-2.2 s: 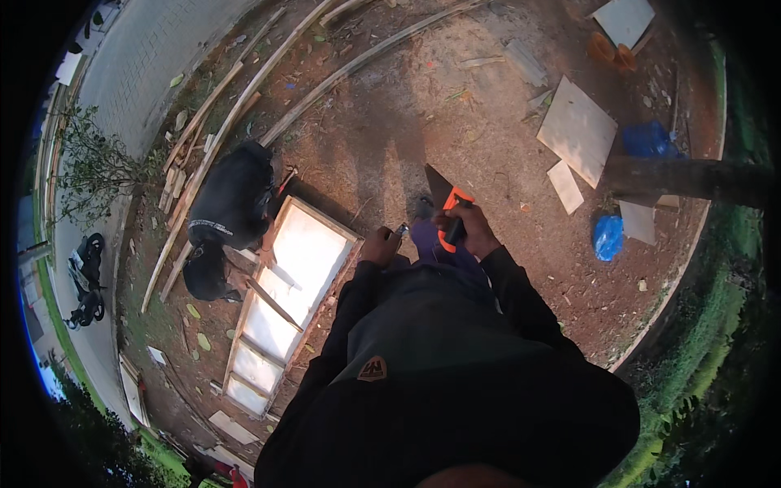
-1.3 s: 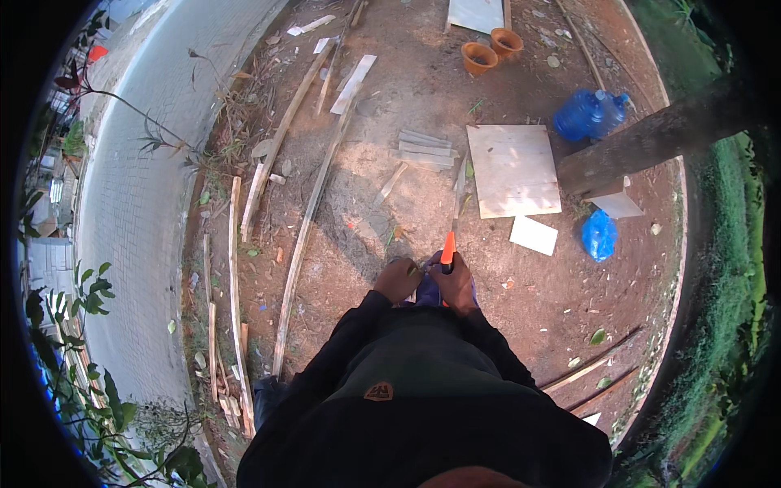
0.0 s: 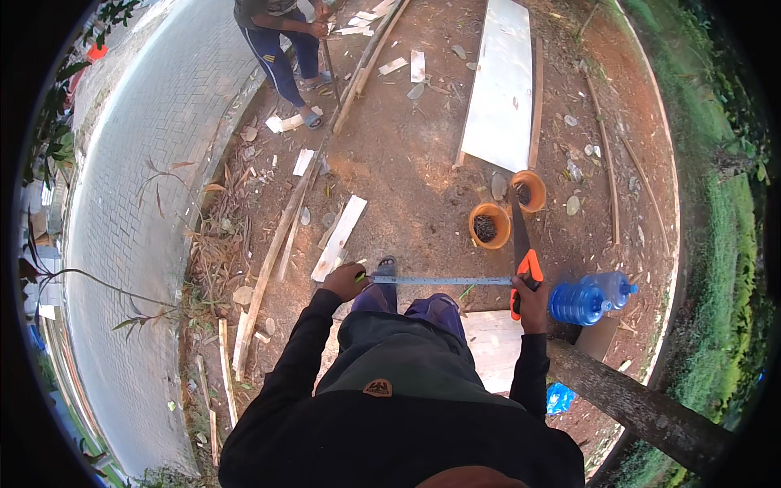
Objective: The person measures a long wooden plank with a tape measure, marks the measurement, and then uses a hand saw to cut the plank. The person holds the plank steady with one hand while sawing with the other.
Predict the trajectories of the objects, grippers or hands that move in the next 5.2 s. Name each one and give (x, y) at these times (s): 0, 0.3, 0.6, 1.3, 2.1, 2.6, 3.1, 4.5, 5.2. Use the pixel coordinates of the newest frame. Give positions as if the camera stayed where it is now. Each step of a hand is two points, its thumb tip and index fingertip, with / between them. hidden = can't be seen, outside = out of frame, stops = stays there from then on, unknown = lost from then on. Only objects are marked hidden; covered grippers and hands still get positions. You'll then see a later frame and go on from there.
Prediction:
hand saw with orange handle: (524, 250) (551, 159) (526, 72) (495, 59) outside outside outside hidden outside
green and black tape measure: (362, 278) (358, 202) (378, 154) (388, 108) outside outside outside (461, 25) (456, 28)
long reddish wooden plank: (376, 49) (376, 49) (376, 49) (376, 49) (376, 49) (376, 49) (376, 49) (403, 11) (405, 3)
left hand: (371, 282)/(363, 275) (366, 205)/(358, 204) (381, 152)/(371, 156) (396, 102)/(394, 108) outside outside outside (458, 25)/(459, 27) (452, 28)/(454, 30)
right hand: (515, 278)/(521, 279) (543, 200)/(549, 201) (522, 105)/(526, 107) (500, 83)/(504, 87) (489, 1)/(494, 7) outside outside outside outside

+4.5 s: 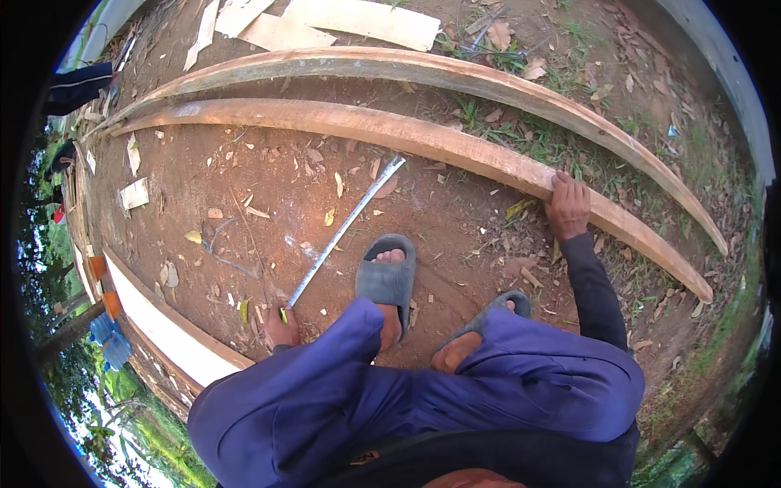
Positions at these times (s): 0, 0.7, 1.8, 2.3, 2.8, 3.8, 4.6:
green and black tape measure: (283, 316) (282, 298) hidden hidden hidden (292, 310) (302, 288)
long reddish wooden plank: (262, 112) (341, 103) (356, 108) (400, 140) (385, 132) (262, 121) (255, 114)
long weathered gray wooden plank: (262, 66) (262, 66) (365, 85) (412, 118) (396, 112) (260, 103) (253, 89)
left hand: (290, 307)/(283, 307) (285, 286)/(278, 287) unknown
right hand: (555, 189)/(556, 174) (549, 177)/(558, 159) (546, 173)/(578, 156) (538, 196)/(577, 178) (543, 194)/(565, 164) (548, 201)/(575, 169) (539, 188)/(557, 136)

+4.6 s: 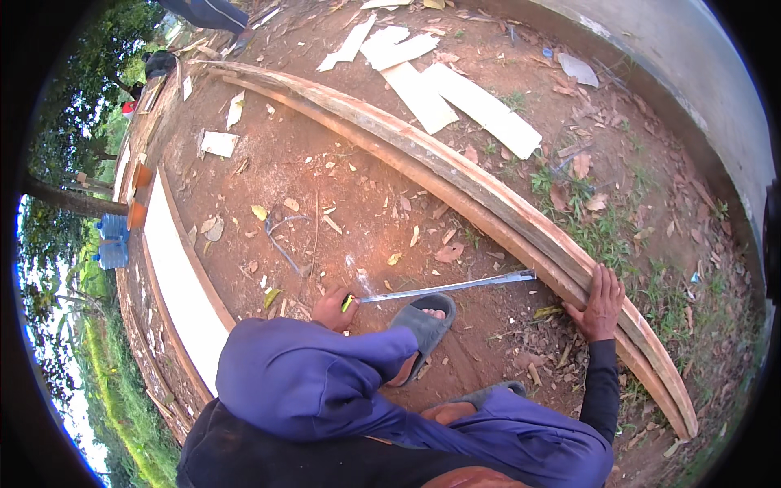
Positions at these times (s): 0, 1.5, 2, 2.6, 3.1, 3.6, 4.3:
green and black tape measure: (347, 304) (350, 280) stops
long reddish wooden plank: (372, 145) (363, 123) (359, 119) (351, 166) (344, 156) (365, 143) (486, 193)
long weathered gray wooden plank: (381, 123) (372, 106) (368, 101) (360, 146) (353, 140) (357, 161) (469, 215)
left hand: (357, 303)/(351, 293) (423, 170)/(411, 140) (425, 170)/(409, 142) (440, 240)/(421, 208) (437, 194)/(411, 170) (396, 285)/(387, 255) (354, 299)/(332, 264)
right hand: (570, 306)/(600, 265) (572, 290)/(604, 253) (569, 282)/(607, 254) (586, 352)/(621, 320) (622, 352)/(644, 305) (602, 293)/(625, 266) (555, 333)/(561, 332)

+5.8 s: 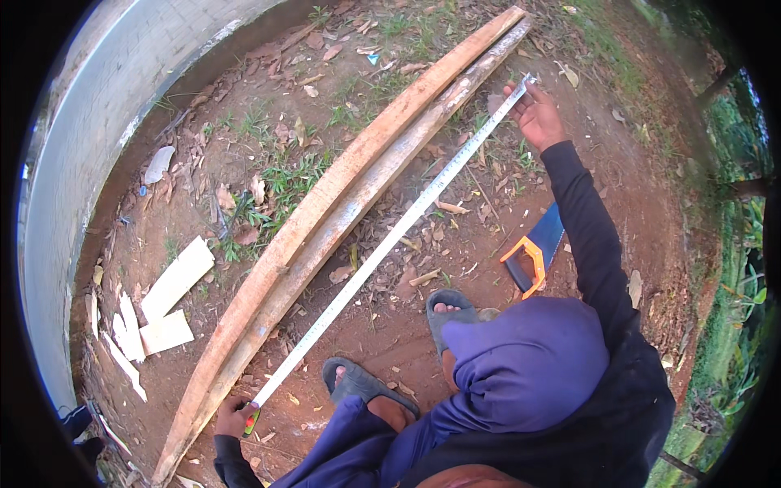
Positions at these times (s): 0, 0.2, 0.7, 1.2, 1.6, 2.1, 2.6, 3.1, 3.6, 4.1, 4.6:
green and black tape measure: (249, 420) (282, 402) (317, 368) (286, 391) (277, 415) (265, 450) (274, 452) (278, 430) (280, 414) (282, 389) (281, 385)
left hand: (257, 403)/(253, 406) (288, 388)/(285, 392) (321, 347)/(312, 353) (291, 373)/(286, 380) (286, 401)/(283, 405) (271, 438)/(280, 438) (281, 445)/(289, 445) (289, 418)/(288, 419) (291, 400)/(288, 404) (292, 373)/(287, 383) (290, 367)/(287, 376)
right hand: (529, 81)/(520, 82) (468, 134)/(457, 132) (408, 177)/(400, 189) (470, 74)/(464, 79) (465, 88)/(461, 90) (472, 93)/(466, 97) (467, 100)/(461, 106) (478, 82)/(472, 85) (497, 72)/(491, 73) (499, 62)/(495, 59) (486, 54)/(484, 52)

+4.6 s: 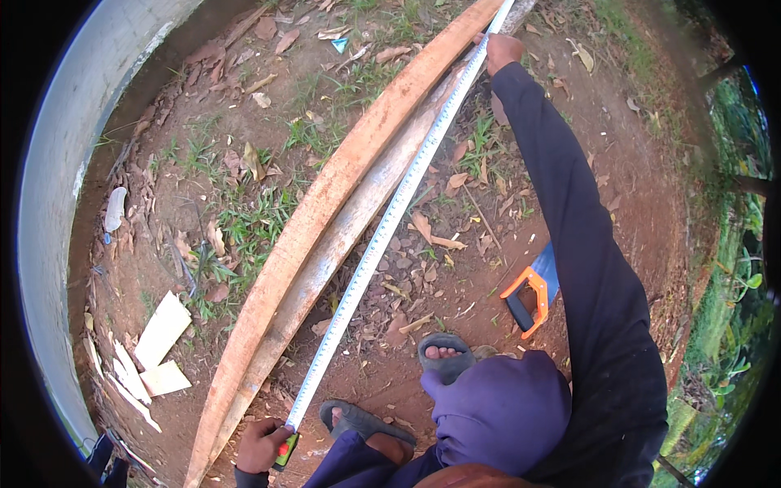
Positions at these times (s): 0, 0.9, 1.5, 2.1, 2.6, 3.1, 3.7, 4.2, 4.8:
hand saw with orange handle: (538, 281) (538, 281) (538, 281) (538, 281) (538, 281) (548, 277) (527, 330) (487, 417) (376, 382)
green and black tape measure: (284, 449) (272, 425) (230, 389) (225, 404) (197, 470) (193, 448) (213, 462) (208, 459) (207, 458)
left hand: (289, 430)/(288, 434) (272, 407)/(268, 412) (229, 376)/(223, 378) (221, 393)/(218, 398) (184, 450)/(184, 456) (184, 435)/(184, 438) (210, 454)/(210, 454) (204, 452)/(205, 450) (203, 451)/(201, 451)
right hand: (489, 36)/(486, 34) (494, 37)/(492, 36) (390, 156)/(387, 139) (295, 300)/(268, 282) (345, 350)/(327, 331) (503, 308)/(517, 287) (511, 343)/(533, 335) (425, 412)/(445, 405) (289, 437)/(284, 426)

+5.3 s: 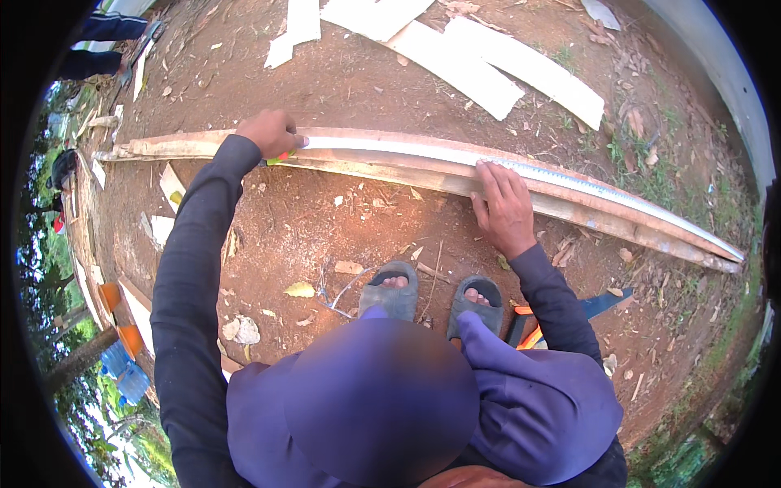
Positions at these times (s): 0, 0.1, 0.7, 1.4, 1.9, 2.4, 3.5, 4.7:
green and black tape measure: (281, 152) (257, 155) (126, 171) (178, 153) (187, 152) (186, 154) (174, 150) (174, 149)
left hand: (301, 145)/(284, 142) (276, 144)/(259, 144) (135, 158)/(119, 162) (188, 145)/(180, 143) (191, 144)/(191, 138) (194, 146)/(191, 137) (187, 142)/(178, 139) (187, 142)/(177, 140)
right hand: (473, 197)/(476, 166) (474, 194)/(477, 163) (471, 184)/(471, 154) (491, 193)/(499, 159) (444, 245)/(464, 214) (297, 254)/(309, 245) (270, 149)/(277, 133) (273, 153)/(279, 132)

